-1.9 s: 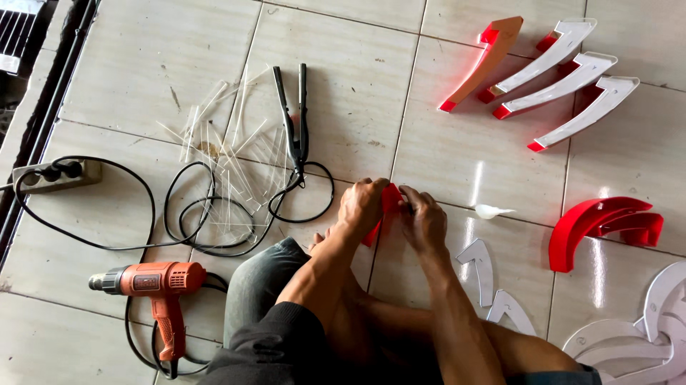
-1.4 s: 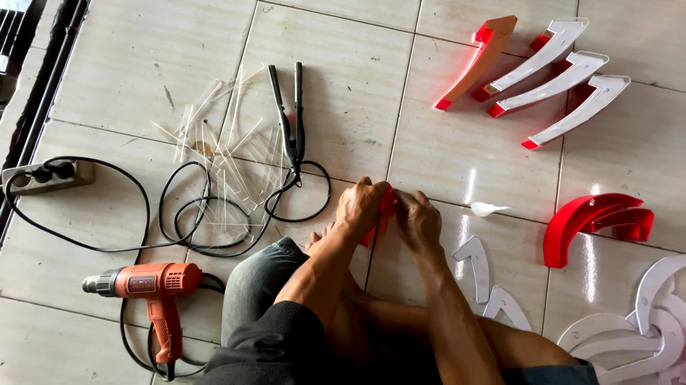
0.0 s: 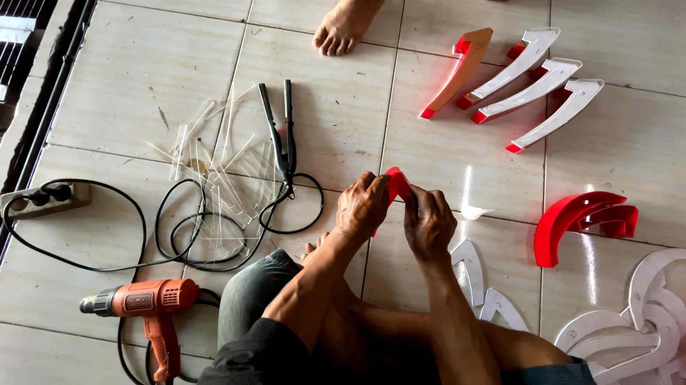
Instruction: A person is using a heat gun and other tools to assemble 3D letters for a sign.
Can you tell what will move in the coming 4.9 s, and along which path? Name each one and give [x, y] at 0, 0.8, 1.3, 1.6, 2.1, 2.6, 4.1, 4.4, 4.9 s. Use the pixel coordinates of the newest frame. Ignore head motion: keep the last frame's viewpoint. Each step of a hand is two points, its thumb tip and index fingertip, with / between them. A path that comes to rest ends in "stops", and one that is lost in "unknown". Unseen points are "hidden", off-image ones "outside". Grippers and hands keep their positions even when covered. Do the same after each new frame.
small red hook-shaped letter shell: [394, 186] [382, 212] [382, 212] [381, 210] [379, 211] [376, 213] [378, 211] [377, 215] [374, 215]
left hand: [385, 189]/[387, 180] [369, 212]/[377, 203] [372, 203]/[377, 192] [372, 202]/[375, 190] [369, 203]/[372, 190] [365, 205]/[369, 192] [370, 210]/[378, 193] [371, 211]/[368, 202] [366, 212]/[365, 204]
right hand: [409, 191]/[409, 187] [389, 213]/[385, 202] [395, 210]/[396, 200] [395, 209]/[397, 199] [390, 208]/[395, 198] [384, 209]/[391, 198] [389, 210]/[388, 200] [386, 214]/[388, 201] [384, 212]/[386, 198]

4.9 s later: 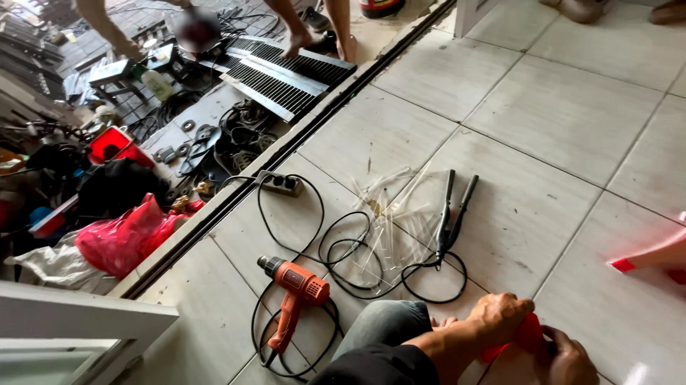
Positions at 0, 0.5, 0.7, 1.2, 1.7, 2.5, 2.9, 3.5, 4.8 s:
left hand: [520, 325]/[521, 318] [518, 322]/[525, 316] [519, 322]/[524, 316] [518, 324]/[528, 313] [519, 321]/[536, 311] [523, 321]/[528, 324] [526, 324]/[529, 324] [520, 325]/[532, 312] [534, 331]/[531, 317]

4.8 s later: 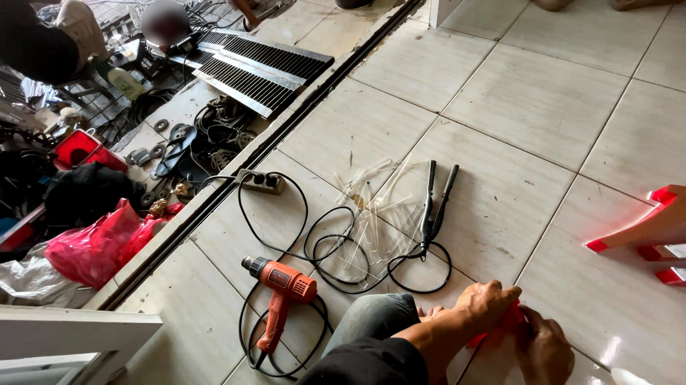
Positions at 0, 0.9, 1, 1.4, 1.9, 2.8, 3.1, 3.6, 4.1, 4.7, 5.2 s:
small red hook-shaped letter shell: [509, 320] [509, 318] [510, 318] [509, 318] [509, 316] [508, 315] [507, 315] [508, 316] [505, 312] [508, 309] [499, 304]
left hand: [511, 313]/[508, 300] [505, 310]/[508, 296] [505, 312]/[508, 297] [511, 312]/[508, 295] [507, 308]/[508, 294] [505, 312]/[506, 293] [502, 310]/[504, 296] [493, 312]/[514, 285] [493, 311]/[509, 281] [494, 302]/[505, 288] [497, 284]/[501, 273]
right hand: [518, 318]/[523, 306] [522, 321]/[525, 311] [523, 321]/[526, 310] [521, 317]/[525, 309] [523, 315]/[527, 306] [521, 316]/[522, 307] [520, 316]/[522, 306] [523, 317]/[527, 312] [522, 309]/[524, 307] [542, 332]/[546, 321] outside/[590, 384]

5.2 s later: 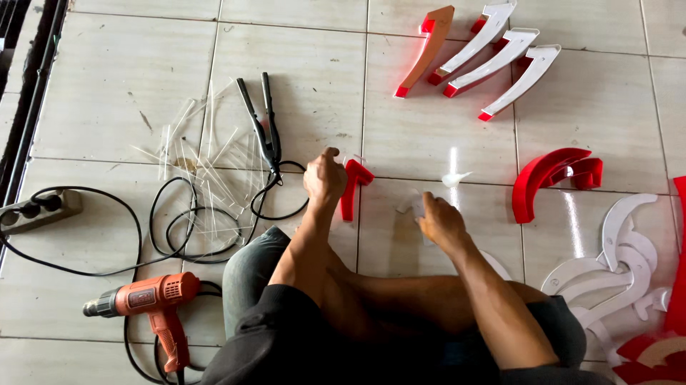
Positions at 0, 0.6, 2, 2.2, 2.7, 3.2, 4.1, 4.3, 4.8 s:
flat white hook-shaped letter piece: [419, 206] [403, 198] [402, 195] stops
left hand: [338, 167]/[337, 155] [395, 182]/[395, 175] [386, 204]/[388, 201] stops
right hand: [423, 220]/[427, 199] [414, 188]/[415, 180] [416, 202]/[410, 194] [416, 201]/[410, 194] stops

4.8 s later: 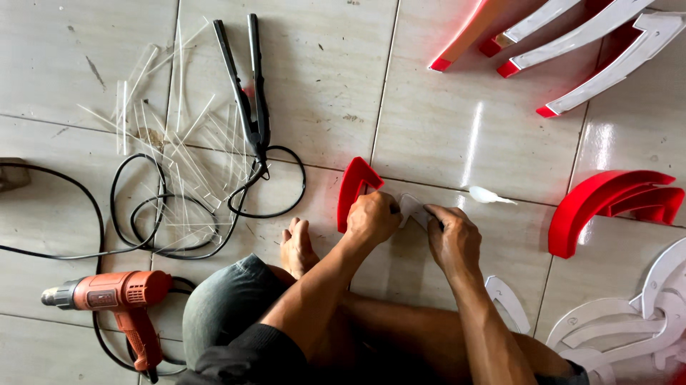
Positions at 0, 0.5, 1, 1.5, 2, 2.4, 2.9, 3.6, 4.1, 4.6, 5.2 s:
left hand: [396, 216]/[398, 213] [395, 216]/[398, 213] [391, 218]/[395, 212] [401, 217]/[400, 214] [400, 215]/[402, 210] [403, 215]/[407, 212] [406, 216]/[407, 212] [404, 217]/[404, 210] [402, 215]/[407, 206] [405, 215]/[409, 204] [408, 216]/[420, 194]
right hand: [432, 218]/[424, 206] [434, 221]/[432, 206] [443, 221]/[448, 202] [439, 224]/[439, 211] [429, 215]/[433, 209] stops

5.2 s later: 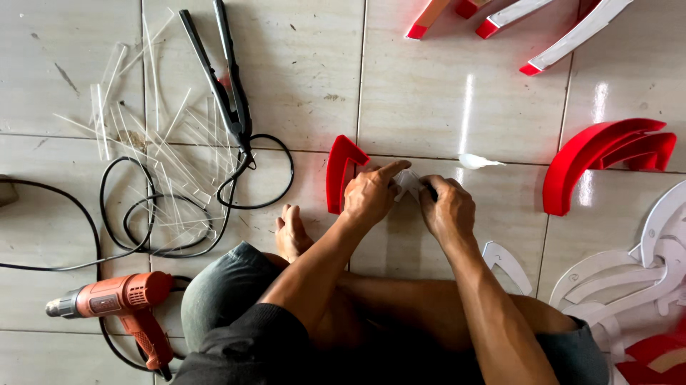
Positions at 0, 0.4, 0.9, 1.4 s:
flat white hook-shaped letter piece: [413, 184] [418, 192] [424, 197] [428, 197]
small white glue bottle: [474, 161] [474, 161] [474, 164] [417, 227]
right hand: [423, 188]/[422, 183] [425, 187]/[424, 182] [461, 168]/[471, 157] [416, 241]/[421, 227]

